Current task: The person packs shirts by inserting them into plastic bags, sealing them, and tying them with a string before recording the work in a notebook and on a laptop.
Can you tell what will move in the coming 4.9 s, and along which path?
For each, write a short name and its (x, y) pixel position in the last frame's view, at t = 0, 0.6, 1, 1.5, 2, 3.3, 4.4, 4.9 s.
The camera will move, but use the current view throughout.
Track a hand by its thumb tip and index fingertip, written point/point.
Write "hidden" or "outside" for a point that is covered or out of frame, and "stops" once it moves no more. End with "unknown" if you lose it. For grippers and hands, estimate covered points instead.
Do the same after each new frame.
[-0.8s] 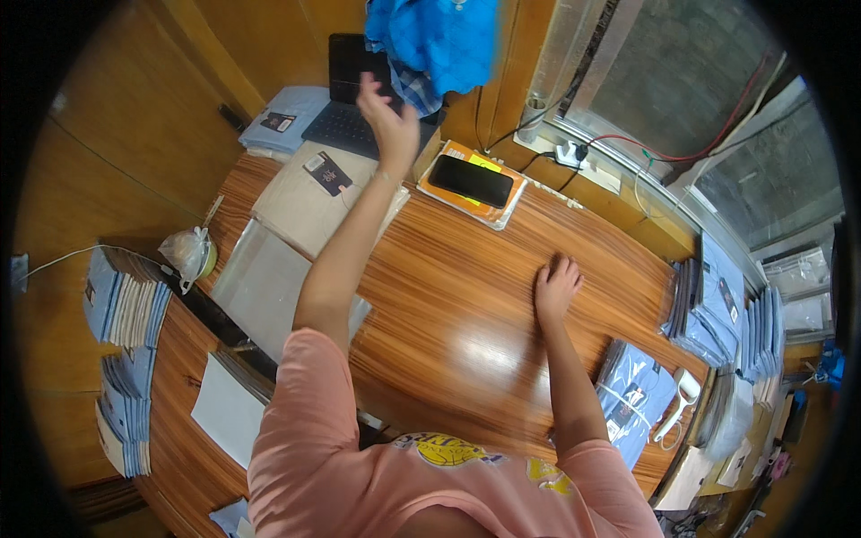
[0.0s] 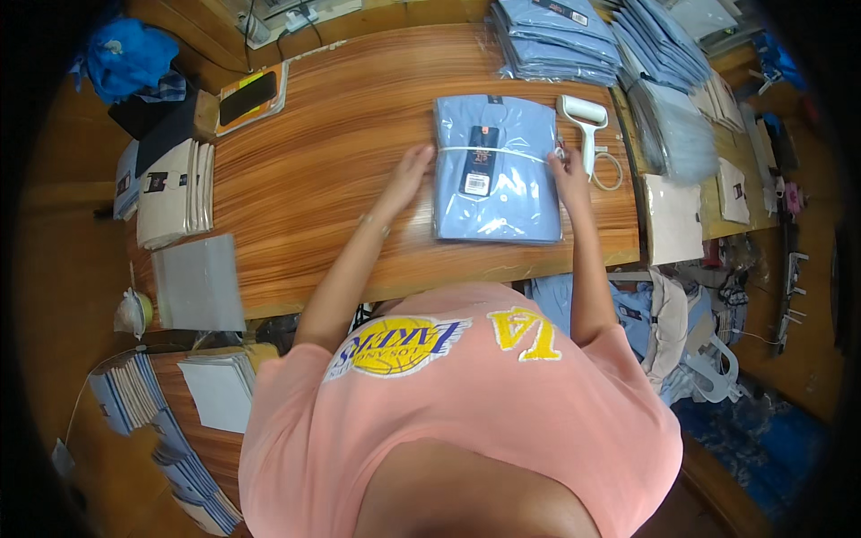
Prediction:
tied bundle of bagged blue shirts: (496, 167) (422, 208) (407, 203) (438, 223) (458, 278) (403, 320) (400, 271) (381, 274)
left hand: (430, 149)/(429, 149) (371, 192)/(348, 170) (362, 249)/(355, 213) (381, 202)/(381, 196) (402, 287)/(398, 280) (382, 336)/(386, 332) (345, 273)/(344, 263) (347, 298)/(336, 293)
right hand: (548, 155)/(560, 150) (467, 199)/(472, 187) (455, 244)/(458, 206) (486, 205)/(483, 199) (487, 254)/(475, 243) (402, 285)/(406, 290) (387, 242)/(395, 247) (393, 222)/(401, 226)

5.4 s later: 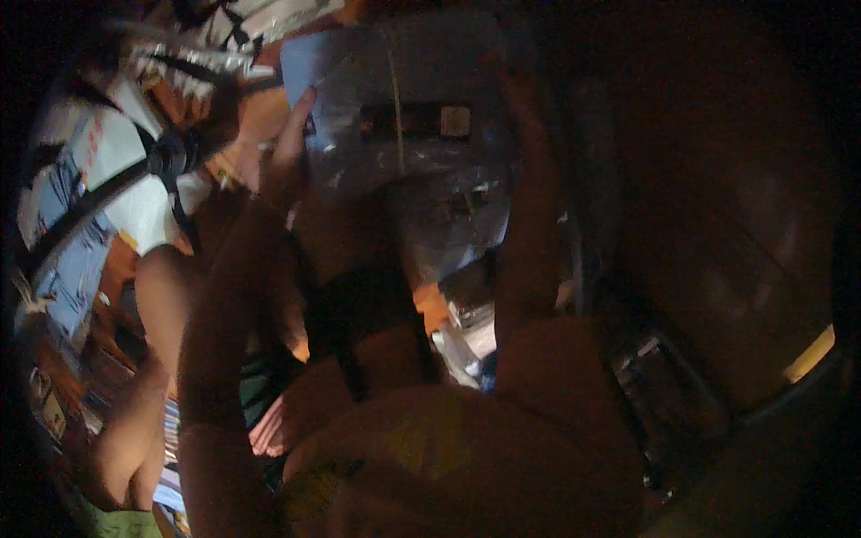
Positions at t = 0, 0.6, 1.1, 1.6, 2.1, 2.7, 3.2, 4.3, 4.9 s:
tied bundle of bagged blue shirts: (397, 101) (527, 42) (522, 35) (518, 30) (520, 43) hidden hidden hidden hidden
left hand: (315, 95)/(330, 94) (480, 25)/(470, 33) (513, 62)/(496, 19) (519, 71)/(514, 28) (511, 79)/(507, 33) (306, 250)/(292, 197) (284, 394)/(268, 357) (278, 395)/(259, 370) outside
right hand: (508, 56)/(506, 48) (493, 103)/(510, 83) (534, 38)/(553, 21) (518, 29)/(533, 11) (515, 36)/(538, 20) (548, 93)/(575, 88) (572, 168)/(608, 170) (219, 422)/(222, 403) outside

